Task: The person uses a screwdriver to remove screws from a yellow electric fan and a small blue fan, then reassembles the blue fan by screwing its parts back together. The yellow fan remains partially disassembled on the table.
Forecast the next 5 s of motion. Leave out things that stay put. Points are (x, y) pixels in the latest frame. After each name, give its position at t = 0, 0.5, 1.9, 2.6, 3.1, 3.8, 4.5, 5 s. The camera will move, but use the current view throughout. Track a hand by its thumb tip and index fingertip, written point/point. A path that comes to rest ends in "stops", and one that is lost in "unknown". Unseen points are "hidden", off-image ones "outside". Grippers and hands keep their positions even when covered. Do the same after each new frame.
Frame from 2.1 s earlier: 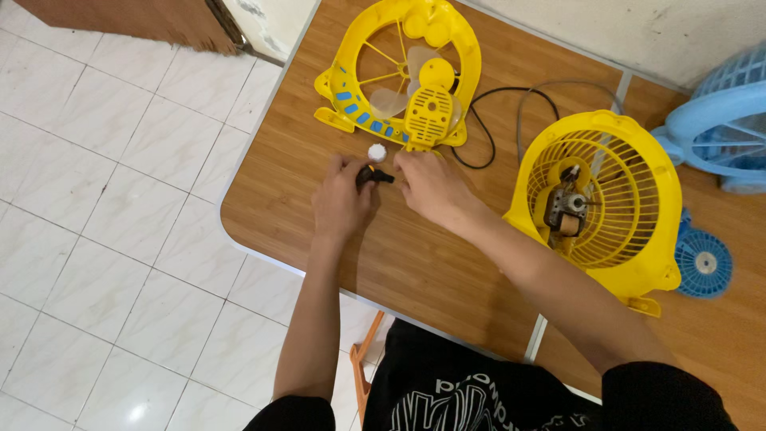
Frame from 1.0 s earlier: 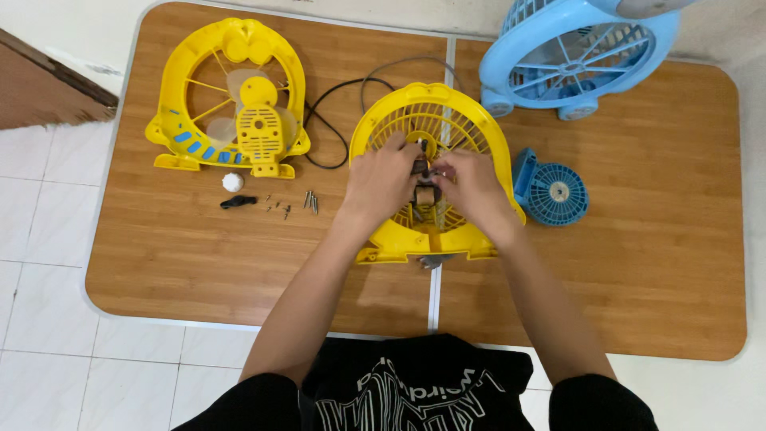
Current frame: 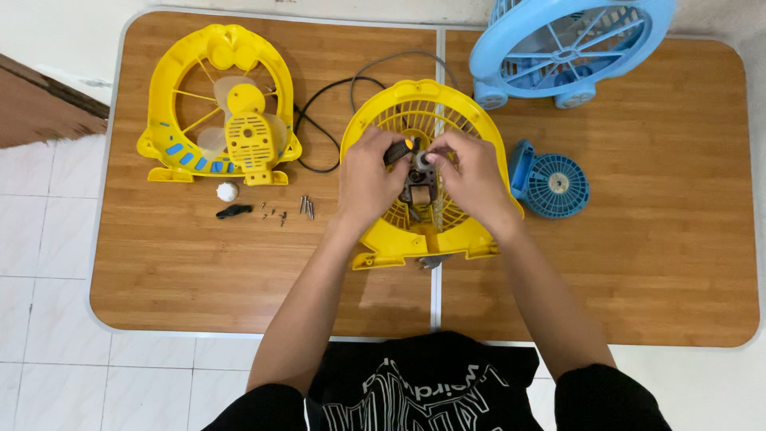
black and orange screwdriver: (401, 150) (363, 162) (230, 173) (208, 206) (226, 268) (236, 269) stops
small metal motor rotor: (423, 159) (383, 162) (249, 168) (230, 197) (245, 259) (250, 259) (257, 259) (255, 250)
yellow slotted motor cover: (248, 135) (248, 135) (245, 140) (243, 214) (255, 270) stops
left hand: (406, 157)/(404, 142) (384, 161)/(373, 155) (246, 163)/(237, 167) (227, 194)/(215, 192) (242, 259)/(234, 257) (245, 266)/(238, 255) (250, 269)/(242, 252) (250, 263)/(241, 250)
right hand: (429, 158)/(433, 150) (380, 155)/(387, 148) (280, 176)/(244, 123) (273, 235)/(227, 181) (286, 283)/(243, 240) (285, 281)/(249, 247) (265, 268)/(250, 246) (266, 263)/(256, 243)

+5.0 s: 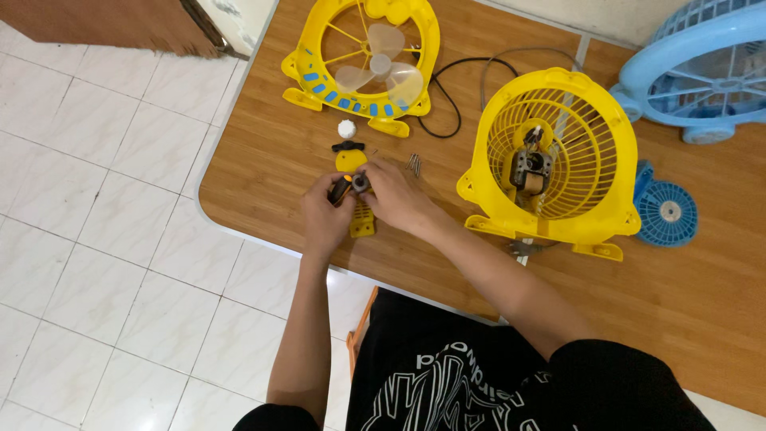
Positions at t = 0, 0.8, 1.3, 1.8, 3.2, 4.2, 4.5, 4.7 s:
black and orange screwdriver: (340, 189) (337, 183) (336, 184) (337, 186) (512, 120) (534, 125) (552, 109) (559, 104)
left hand: (352, 192)/(347, 178) (347, 194)/(344, 170) (347, 194)/(345, 172) (347, 194)/(345, 174) (528, 128)/(524, 105) (544, 134)/(545, 111) (556, 122)/(562, 90) (558, 115)/(568, 84)
right hand: (365, 196)/(361, 175) (357, 195)/(365, 173) (360, 196)/(360, 172) (359, 197)/(367, 174) (559, 145)/(564, 124) (529, 193)/(538, 170) (549, 161)/(551, 145) (557, 139)/(550, 121)

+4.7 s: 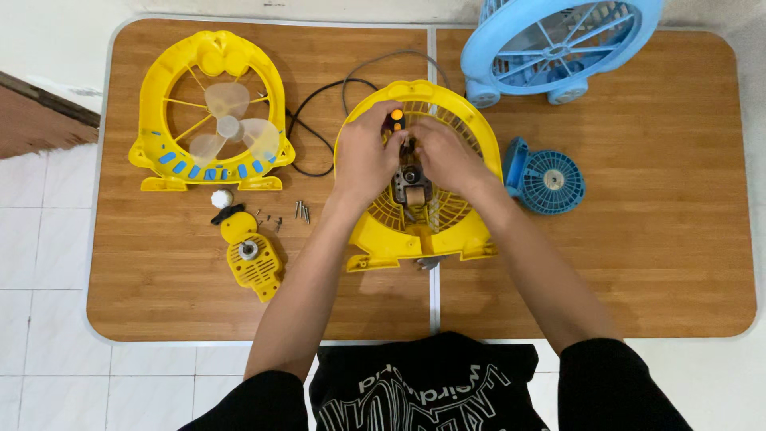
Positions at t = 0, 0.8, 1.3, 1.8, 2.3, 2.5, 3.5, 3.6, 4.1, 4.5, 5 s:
black and orange screwdriver: (397, 125) (394, 131) (396, 133) (406, 138) (410, 143) (410, 143) (411, 136) stops
left hand: (402, 134)/(397, 105) (402, 141)/(396, 114) (401, 144)/(398, 118) (406, 146)/(418, 121) (404, 143)/(423, 123) (401, 143)/(422, 126) (406, 132)/(417, 113) (405, 134)/(417, 114) (413, 142)/(405, 124) (414, 139)/(400, 122) (410, 141)/(407, 124)
right hand: (420, 150)/(407, 135) (417, 149)/(412, 144) (416, 152)/(414, 147) (418, 151)/(413, 144) (418, 152)/(412, 142) (418, 152)/(415, 145) (405, 152)/(405, 136) stops

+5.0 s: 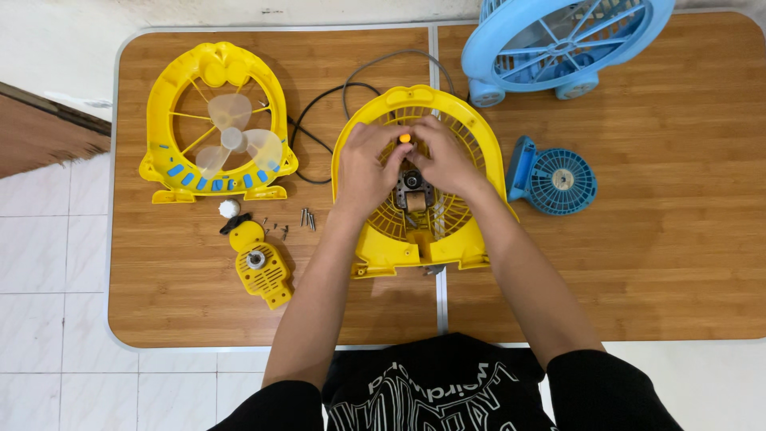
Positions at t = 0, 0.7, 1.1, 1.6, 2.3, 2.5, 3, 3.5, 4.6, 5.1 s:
black and orange screwdriver: (405, 141) (409, 141) (404, 141) (409, 138) (406, 138) (402, 137) (397, 136) (392, 135) (390, 132) (382, 128)
left hand: (409, 147)/(406, 130) (402, 143)/(416, 122) (416, 146)/(399, 133) (405, 143)/(412, 122) (407, 147)/(409, 123) (410, 146)/(401, 127) (410, 142)/(393, 125) (404, 139)/(388, 126) (399, 131)/(380, 120) (390, 127)/(369, 117)
right hand: (409, 157)/(403, 135) (411, 152)/(403, 135) (404, 163)/(409, 140) (409, 153)/(400, 136) (404, 153)/(401, 136) (409, 157)/(409, 141) (407, 164)/(407, 148) (405, 160)/(407, 151) stops

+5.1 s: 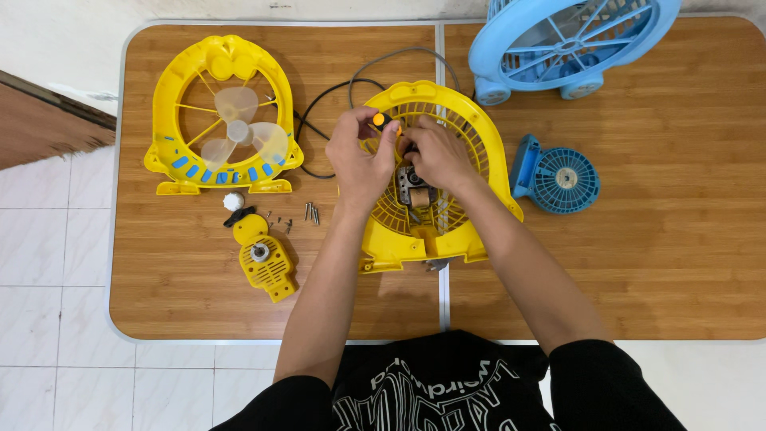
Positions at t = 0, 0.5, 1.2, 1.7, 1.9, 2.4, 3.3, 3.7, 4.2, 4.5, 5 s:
black and orange screwdriver: (388, 125) (388, 124) (387, 124) (386, 126) (386, 126) (386, 124) (384, 125) (376, 125) (297, 148) (240, 186) (219, 201)
small metal screw: hidden hidden hidden hidden hidden hidden hidden (404, 142) (334, 163) (285, 196) hidden
left hand: (395, 123)/(375, 113) (396, 122)/(375, 111) (396, 122)/(374, 112) (395, 123)/(374, 111) (395, 123)/(374, 113) (394, 123)/(373, 111) (393, 123)/(372, 111) (381, 123)/(363, 113) (291, 131)/(281, 125) (238, 172)/(223, 164) (222, 191)/(204, 185)
right hand: (409, 158)/(405, 152) (408, 158)/(403, 155) (409, 156)/(405, 155) (406, 156)/(405, 153) (407, 156)/(403, 152) (407, 159)/(404, 155) (407, 156)/(404, 152) (409, 146)/(411, 140) (341, 168)/(338, 160) (294, 196)/(286, 193) (294, 207)/(292, 204)

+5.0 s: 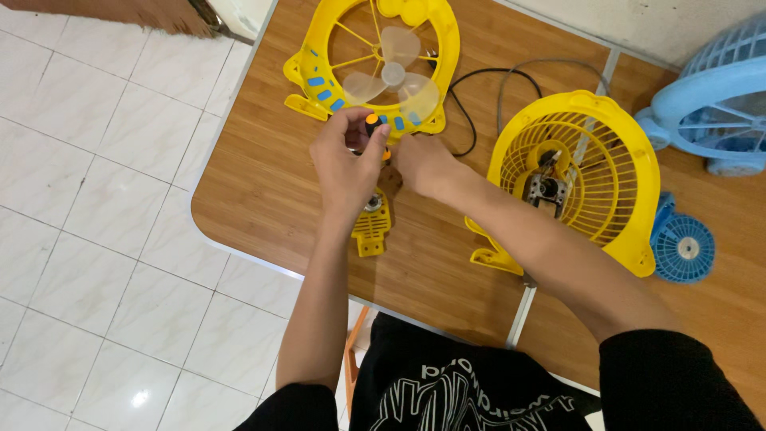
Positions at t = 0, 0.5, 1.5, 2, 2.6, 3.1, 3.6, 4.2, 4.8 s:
black and orange screwdriver: (378, 134) (377, 136) (541, 114) (597, 128) (588, 133) (599, 136) (596, 142) (585, 137) (605, 138)
left hand: (386, 126)/(371, 113) (386, 129)/(369, 115) (552, 122)/(545, 97) (596, 138)/(606, 113) (586, 144)/(598, 123) (593, 145)/(613, 127) (594, 149)/(607, 134) (603, 150)/(592, 127) (593, 143)/(623, 123)
right hand: (406, 167)/(403, 163) (408, 166)/(401, 162) (557, 142)/(560, 134) (576, 157)/(570, 146) (573, 163)/(567, 148) (574, 159)/(577, 147) (584, 153)/(585, 139) (588, 153)/(594, 144) (578, 155)/(590, 136)

